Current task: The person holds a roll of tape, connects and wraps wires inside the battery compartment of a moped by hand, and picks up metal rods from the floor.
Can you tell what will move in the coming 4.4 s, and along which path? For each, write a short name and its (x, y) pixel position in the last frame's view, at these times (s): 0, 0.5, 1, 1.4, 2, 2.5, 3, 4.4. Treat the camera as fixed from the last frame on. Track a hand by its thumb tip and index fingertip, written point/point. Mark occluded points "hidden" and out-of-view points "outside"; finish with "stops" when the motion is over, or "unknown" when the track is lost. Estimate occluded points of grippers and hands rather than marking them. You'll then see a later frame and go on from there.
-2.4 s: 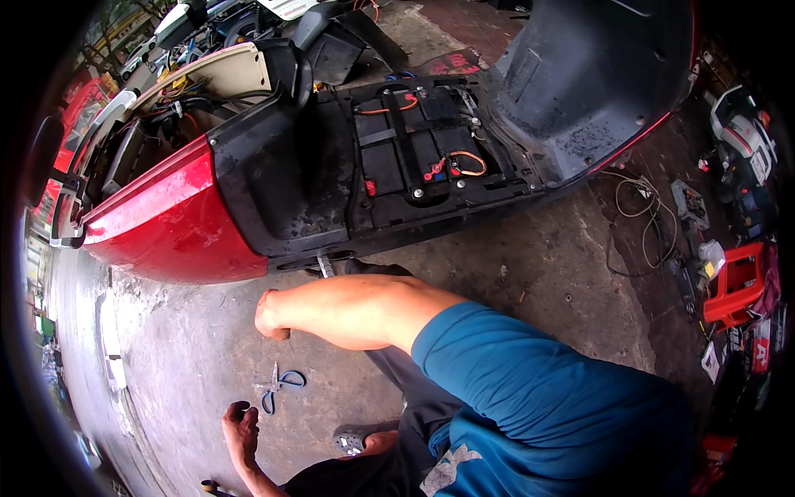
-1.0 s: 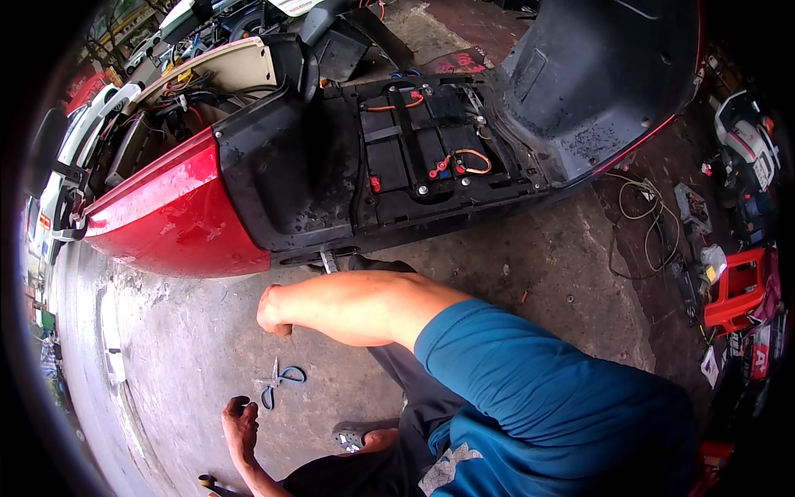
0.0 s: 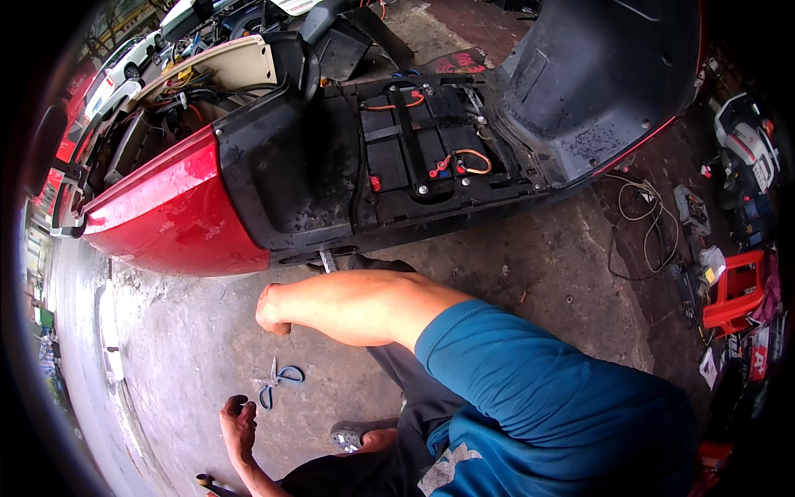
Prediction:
right hand: (289, 326)/(286, 323) (286, 328)/(287, 322) (286, 328)/(285, 322) (286, 328)/(285, 322) (284, 323)/(288, 317) (342, 240)/(341, 229) (430, 191)/(431, 183) (492, 166)/(495, 151)

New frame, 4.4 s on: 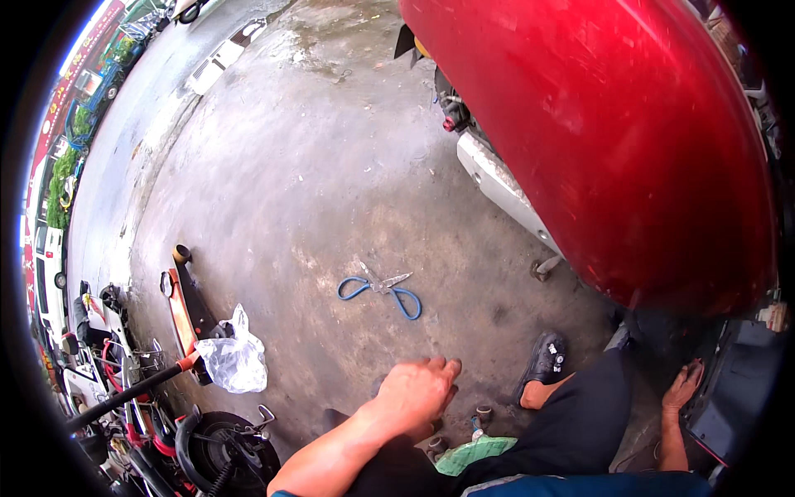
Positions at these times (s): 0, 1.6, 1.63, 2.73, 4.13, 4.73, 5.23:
round metal ring part: hidden (603, 55) (609, 62) hidden (654, 76) (680, 232) (684, 254)
long metal T-handle wrench: hidden hidden hidden hidden (689, 235) (689, 235) (652, 253)
left hand: (452, 389)/(447, 375) (133, 217)/(140, 221) (133, 203)/(139, 205) outside outside/(626, 2) (660, 46)/(662, 51) (676, 62)/(673, 66)
right hand: (687, 368)/(694, 361) outside outside unknown

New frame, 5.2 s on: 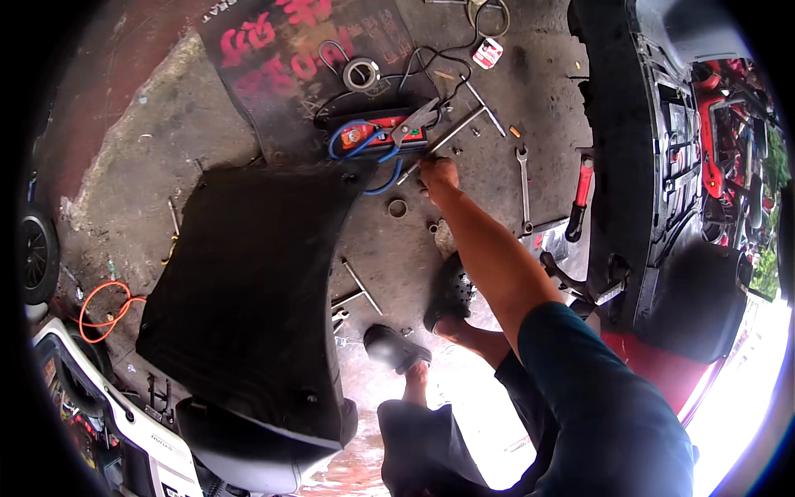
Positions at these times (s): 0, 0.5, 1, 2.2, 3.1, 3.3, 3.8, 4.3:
long metal T-handle wrench: (452, 133) (501, 175) outside outside (640, 474) (655, 459) (683, 391) (697, 335)
left hand: (433, 479)/(422, 469) (442, 486)/(437, 479) unknown
right hand: (420, 158)/(423, 169) (489, 205)/(483, 218) outside outside (614, 475)/(608, 478) (634, 457)/(629, 460) (674, 401)/(670, 397) (686, 361)/(683, 356)

